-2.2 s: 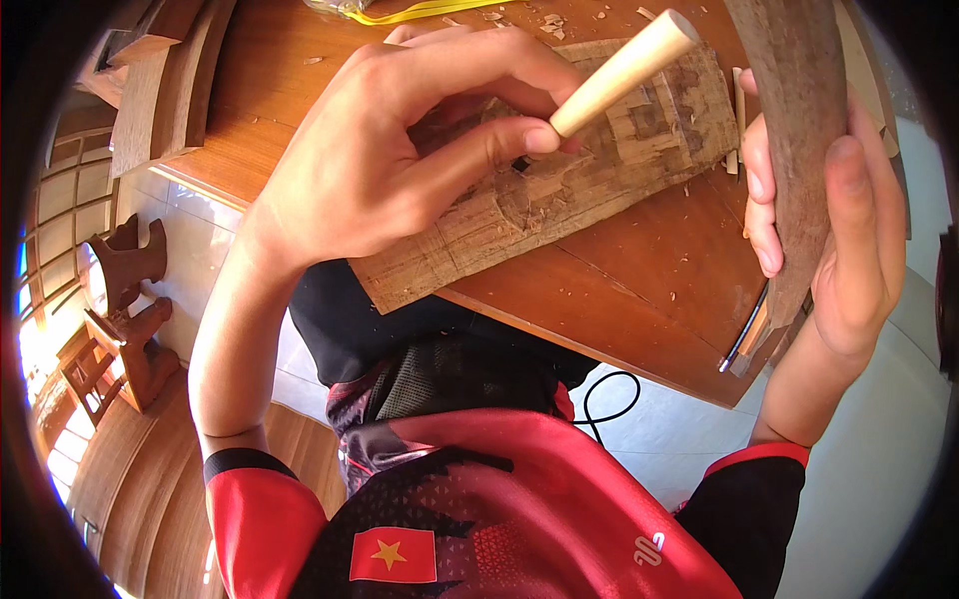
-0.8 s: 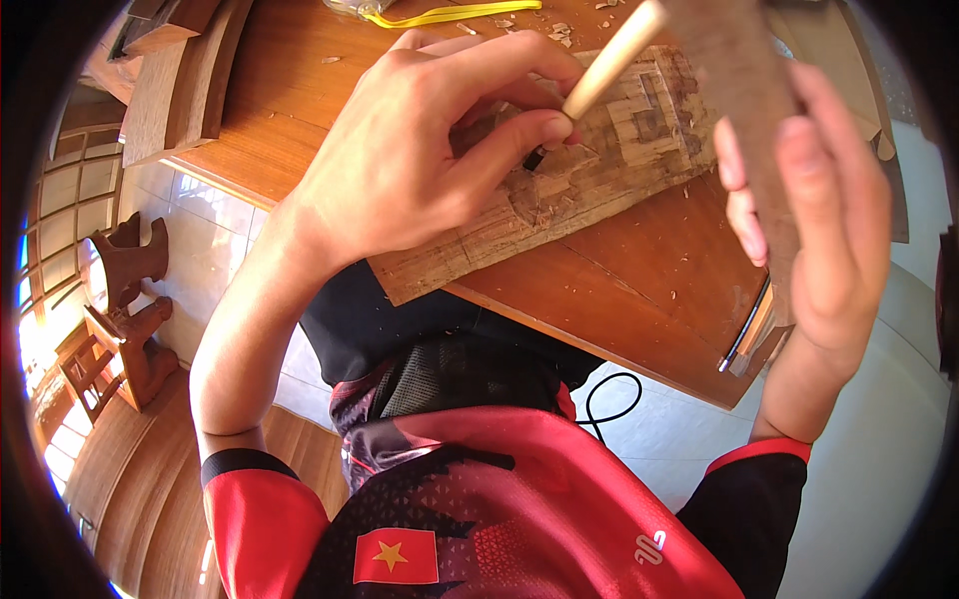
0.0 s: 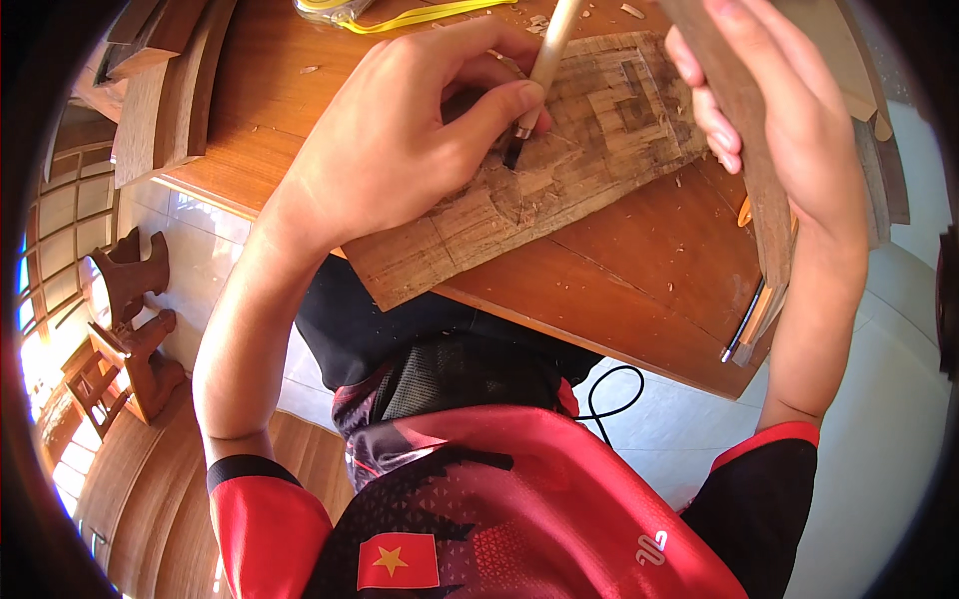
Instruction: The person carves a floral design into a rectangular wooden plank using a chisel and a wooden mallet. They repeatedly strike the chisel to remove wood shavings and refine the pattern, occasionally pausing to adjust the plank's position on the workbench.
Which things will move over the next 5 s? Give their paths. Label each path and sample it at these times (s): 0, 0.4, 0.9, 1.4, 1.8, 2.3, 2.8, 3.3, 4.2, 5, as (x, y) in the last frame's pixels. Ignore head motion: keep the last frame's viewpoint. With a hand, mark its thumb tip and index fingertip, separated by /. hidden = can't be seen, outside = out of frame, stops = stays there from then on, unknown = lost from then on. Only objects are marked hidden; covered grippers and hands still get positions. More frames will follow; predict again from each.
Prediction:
wood-handled skew chisel: (545, 69) (529, 54) (548, 67) (534, 65) (552, 72) (598, 126) (581, 71) (575, 71) (451, 67) (503, 87)
flat wooden mallet: (742, 120) (705, 113) (720, 123) (740, 127) (755, 131) (867, 164) (764, 120) (726, 127) (717, 151) (716, 171)
left hand: (528, 95)/(533, 68) (525, 70)/(532, 57) (518, 99)/(533, 71) (491, 113)/(512, 83) (494, 122)/(519, 102) (492, 155)/(523, 142) (511, 113)/(535, 87) (532, 104)/(548, 76) (484, 129)/(477, 83) (503, 148)/(501, 93)
right hand: outside/(674, 12) (717, 52)/(647, 48) (760, 84)/(677, 73) (789, 99)/(694, 73) (813, 106)/(706, 77) (895, 201)/(797, 102) (807, 109)/(727, 79) (751, 63)/(679, 60) (740, 169)/(701, 148) (736, 210)/(703, 181)

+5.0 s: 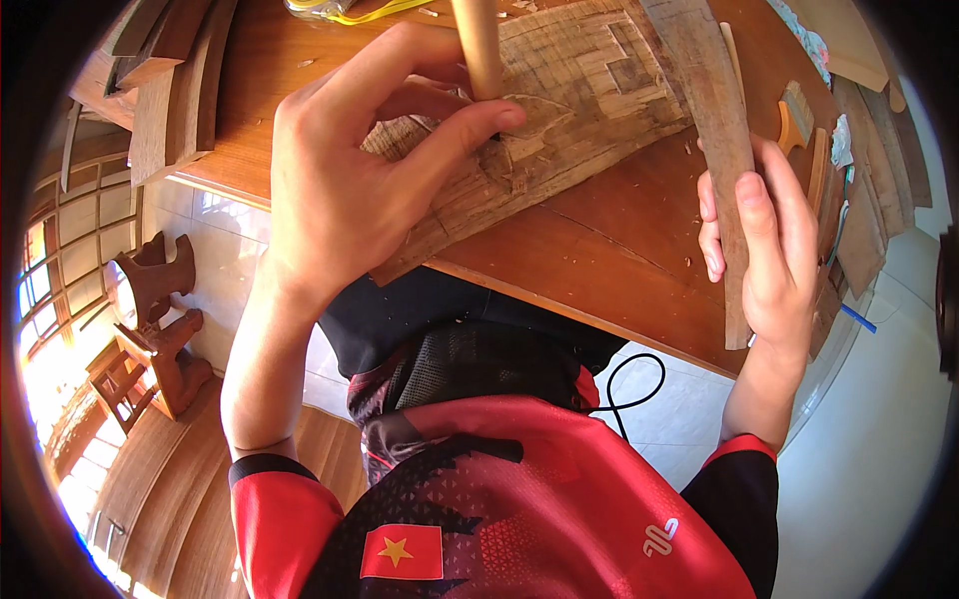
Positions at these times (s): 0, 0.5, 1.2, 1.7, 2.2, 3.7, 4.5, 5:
wood-handled skew chisel: (481, 54) (522, 58) (544, 73) (411, 197) (384, 185) (365, 150) (406, 135) (377, 132)
flat wooden mallet: (721, 127) (722, 132) (714, 106) (695, 98) (685, 108) (653, 110) (648, 108) (645, 106)
left hand: (488, 115)/(480, 60) (500, 110)/(504, 67) (519, 129)/(522, 84) (466, 173)/(446, 151) (439, 171)/(423, 142) (449, 145)/(423, 122) (464, 153)/(467, 123) (454, 137)/(447, 116)
right hand: (745, 165)/(710, 142) (747, 170)/(713, 144) (766, 157)/(730, 89) (765, 186)/(700, 102) (752, 195)/(695, 145) (719, 210)/(683, 159) (696, 194)/(675, 155) (689, 195)/(671, 160)

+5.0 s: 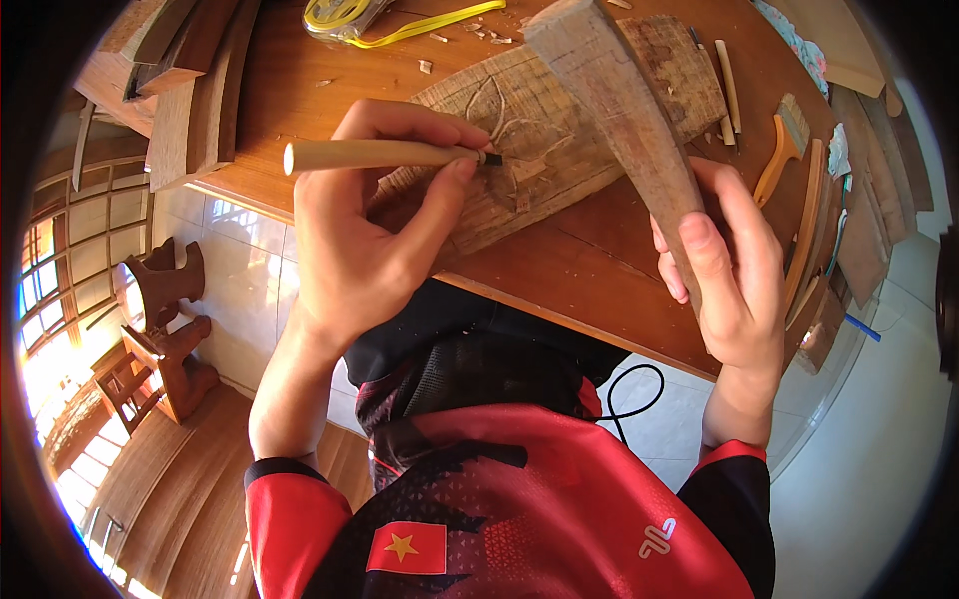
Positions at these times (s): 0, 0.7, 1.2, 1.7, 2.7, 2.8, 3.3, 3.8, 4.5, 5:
wood-handled skew chisel: (393, 154) (458, 122) (391, 110) (420, 107) (403, 101) (404, 103) (386, 115) (383, 87) (339, 103) (338, 107)
flat wooden mallet: (638, 127) (638, 132) (645, 128) (701, 110) (747, 245) stops
pale-handled carving chisel: hidden hidden hidden (828, 300) (828, 300) (828, 300) (828, 300) (874, 298) (624, 120) (642, 141)
left hand: (462, 160)/(456, 140) (490, 161)/(494, 134) (461, 140)/(439, 84) (481, 153)/(442, 120) (454, 128)/(433, 110) (452, 127)/(429, 108) (426, 125)/(411, 104) (427, 103)/(414, 85) (364, 79)/(372, 61) (340, 98)/(354, 70)
right hand: (677, 211)/(663, 178) (687, 213)/(660, 178) (678, 207)/(666, 171) (702, 150)/(728, 143) (719, 75)/(731, 79) (704, 65)/(722, 78) (827, 280)/(834, 284) (867, 292)/(855, 273) (580, 147)/(565, 135) (589, 150)/(572, 134)

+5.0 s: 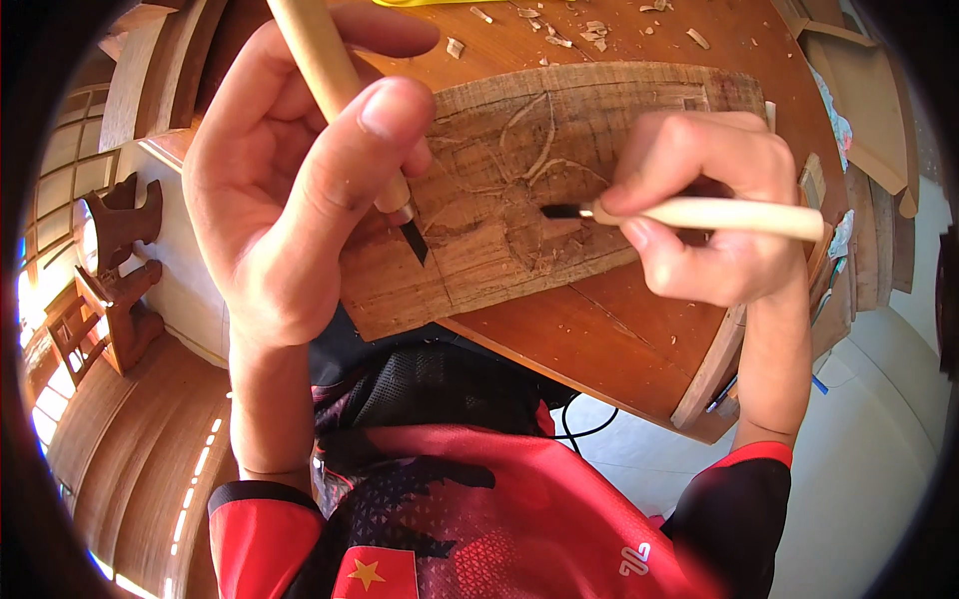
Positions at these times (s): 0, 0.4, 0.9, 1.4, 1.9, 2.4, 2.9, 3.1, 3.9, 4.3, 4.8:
wood-handled skew chisel: (336, 93) (326, 95) (311, 101) (298, 108) (299, 107) (301, 102) (312, 103) (311, 103) (319, 105) (323, 106) (328, 105)
pale-handled carving chisel: (689, 214) (682, 214) (679, 229) (694, 229) (685, 227) (678, 224) (680, 219) (677, 213) (665, 190) (669, 175) (659, 185)
left hand: (343, 89)/(368, 36) (332, 104)/(361, 39) (304, 107)/(351, 35) (273, 122)/(321, 44) (277, 117)/(325, 40) (287, 116)/(336, 33) (304, 104)/(341, 31) (309, 109)/(345, 34) unknown
right hand: (637, 216)/(629, 199) (642, 219)/(632, 204) (642, 223)/(632, 208) (644, 227)/(636, 208) (644, 225)/(637, 208) (632, 223)/(624, 201) (623, 222)/(616, 194) (625, 217)/(618, 189) (621, 202)/(616, 164) (620, 194)/(608, 154) (611, 206)/(597, 168)

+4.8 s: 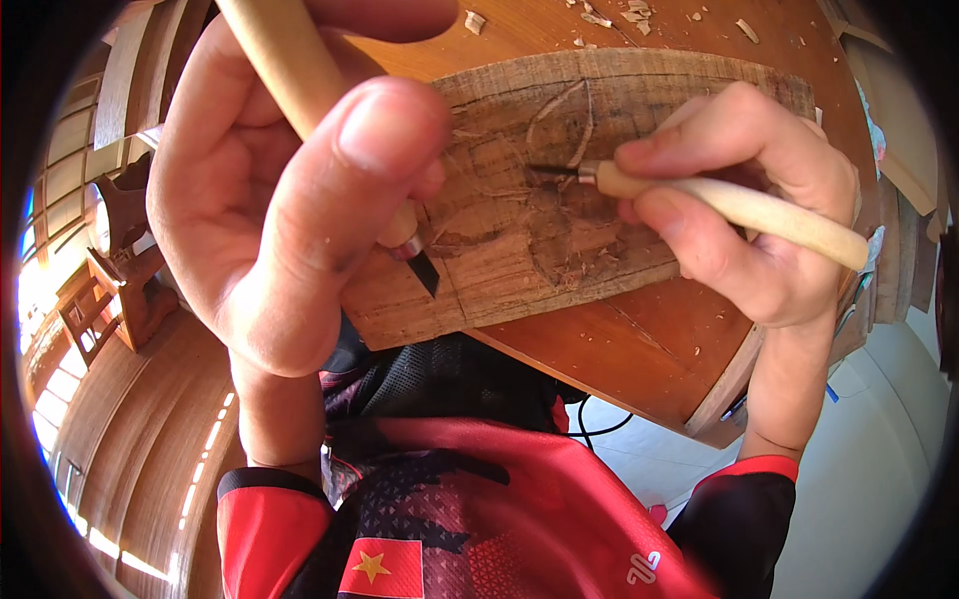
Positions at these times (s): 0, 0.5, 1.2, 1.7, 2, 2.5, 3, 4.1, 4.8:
wood-handled skew chisel: (315, 99) (306, 98) (285, 81) (260, 98) (255, 99) (311, 78) (309, 77) (293, 86) (445, 26)
pale-handled carving chisel: (707, 196) (719, 202) (725, 231) (726, 261) (725, 258) (719, 272) (720, 266) (741, 270) (792, 309)
left hand: (298, 115)/(360, 6) (276, 121)/(349, 10) (388, 101)/(378, 21) (395, 190)/(364, 82) (385, 197)/(364, 81) (395, 107)/(391, 45) (374, 66)/(384, 24) (348, 56)/(371, 11) (511, 79)/(527, 13)
right hand: (658, 222)/(647, 177) (676, 212)/(668, 177) (672, 239)/(677, 206) (655, 255)/(664, 229) (656, 258)/(665, 238) (669, 264)/(685, 254) (660, 254)/(673, 243) (688, 259)/(696, 251) (804, 320)/(815, 282)

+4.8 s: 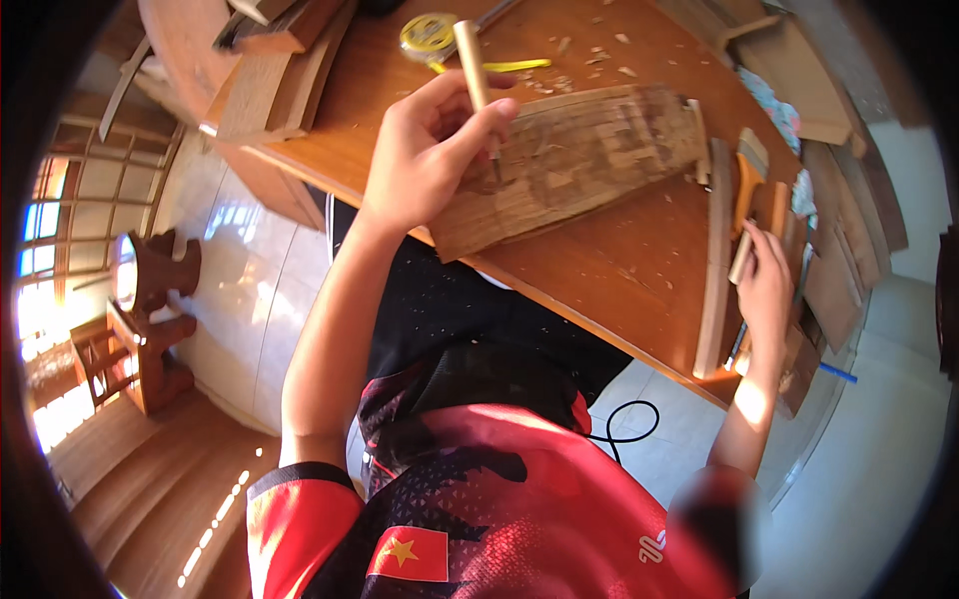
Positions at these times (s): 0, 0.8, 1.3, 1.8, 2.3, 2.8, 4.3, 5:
wood-handled skew chisel: (479, 93) (462, 100) (457, 114) (510, 100) (612, 119) (624, 130) (629, 152) (628, 158)
flat wooden mallet: (718, 258) (718, 258) (718, 258) (745, 234) (755, 226) (737, 225) (703, 227) (708, 225)
left hand: (506, 106)/(507, 88) (492, 104)/(492, 81) (489, 128)/(470, 98) (543, 127)/(540, 106) (602, 153)/(601, 105) (609, 146)/(625, 136) (618, 155)/(632, 168) (618, 152)/(642, 156)
right hand: (756, 256)/(748, 222) (741, 241)/(752, 232) (698, 238)/(731, 244) (738, 245)/(740, 250) (759, 262)/(726, 243) (725, 271)/(713, 251) (748, 234)/(716, 220) (745, 238)/(717, 219)

